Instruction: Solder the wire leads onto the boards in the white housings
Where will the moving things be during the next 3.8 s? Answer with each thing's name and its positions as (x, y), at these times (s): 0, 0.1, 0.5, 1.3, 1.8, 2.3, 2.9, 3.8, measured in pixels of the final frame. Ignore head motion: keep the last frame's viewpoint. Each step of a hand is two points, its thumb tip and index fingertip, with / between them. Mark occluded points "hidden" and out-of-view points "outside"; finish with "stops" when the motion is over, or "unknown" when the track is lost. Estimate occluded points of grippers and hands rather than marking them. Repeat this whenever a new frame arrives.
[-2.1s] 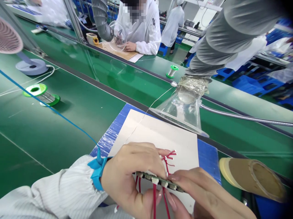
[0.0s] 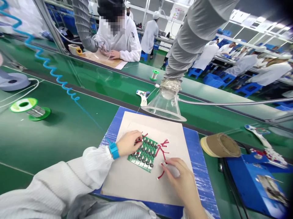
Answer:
green circuit board panel: (144, 153) (143, 153) (142, 152) (140, 144) (140, 152) stops
red wire lead with white plug: (164, 158) (164, 158) (162, 155) (152, 164) (160, 143) (158, 153) (149, 135) (148, 133)
left hand: (140, 143)/(140, 142) (141, 142)/(141, 142) (141, 142)/(143, 139) (150, 159)/(148, 162) (136, 167)/(131, 152) (140, 143)/(135, 138) (140, 138)/(138, 134) (140, 137)/(138, 134)
right hand: (164, 166)/(164, 164) (165, 168)/(165, 166) (164, 166)/(162, 165) (151, 168)/(148, 164) (154, 147)/(155, 147) (154, 156)/(154, 152) (147, 139)/(148, 142) (147, 137)/(148, 143)

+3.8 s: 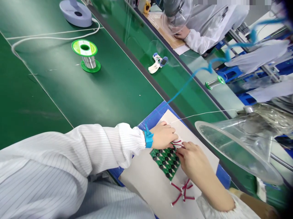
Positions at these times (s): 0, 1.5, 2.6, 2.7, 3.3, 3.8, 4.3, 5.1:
red wire lead with white plug: (179, 145) (178, 145) (178, 144) (178, 144) (184, 155) stops
right hand: (180, 150)/(177, 156) (179, 150)/(177, 157) (184, 152)/(180, 158) (184, 152)/(181, 159) (189, 158)/(189, 152) (190, 171)/(186, 170) (190, 175)/(187, 170) (185, 178)/(182, 177)

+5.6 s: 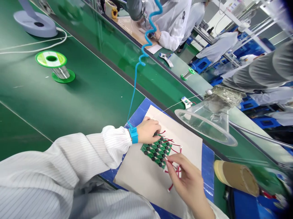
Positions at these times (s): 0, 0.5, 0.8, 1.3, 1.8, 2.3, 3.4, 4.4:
green circuit board panel: (157, 150) (154, 151) (154, 151) (153, 150) (150, 147) (150, 146) (152, 145) (155, 150)
white housing with small boards: (187, 103) (187, 103) (187, 103) (187, 103) (187, 103) (187, 103) (151, 101) (143, 105)
red wire lead with white plug: (172, 164) (164, 137) (161, 134) (160, 136) (160, 133) hidden hidden (160, 133)
left hand: (159, 137)/(157, 135) (165, 133)/(157, 138) (161, 132)/(154, 138) (153, 138)/(156, 132) (153, 140)/(155, 132) (156, 137)/(155, 135) (142, 110)/(140, 99) (151, 141)/(151, 135)
right hand: (168, 162)/(166, 161) (163, 139)/(162, 139) (161, 140)/(160, 139) (159, 141)/(157, 144) (161, 139)/(155, 143) (155, 135)/(153, 140) (156, 141)/(154, 144) (160, 139)/(159, 144)

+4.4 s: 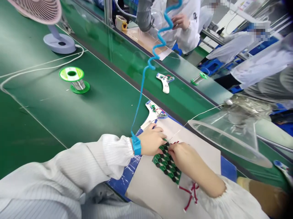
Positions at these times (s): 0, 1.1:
red wire lead with white plug: (173, 144) (167, 142)

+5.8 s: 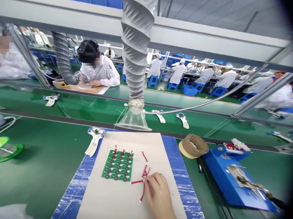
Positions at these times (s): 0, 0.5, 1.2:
green circuit board panel: (118, 165) (117, 165) (152, 157)
red wire lead with white plug: (124, 152) (123, 152) (155, 143)
red wire lead with white plug: (115, 151) (115, 152) (145, 147)
right hand: (147, 182)/(143, 182) (115, 179)/(113, 169) (160, 169)/(150, 162)

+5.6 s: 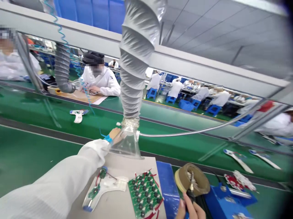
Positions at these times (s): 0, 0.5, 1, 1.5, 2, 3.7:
blue-handled soldering iron: hidden (184, 217) outside outside outside outside

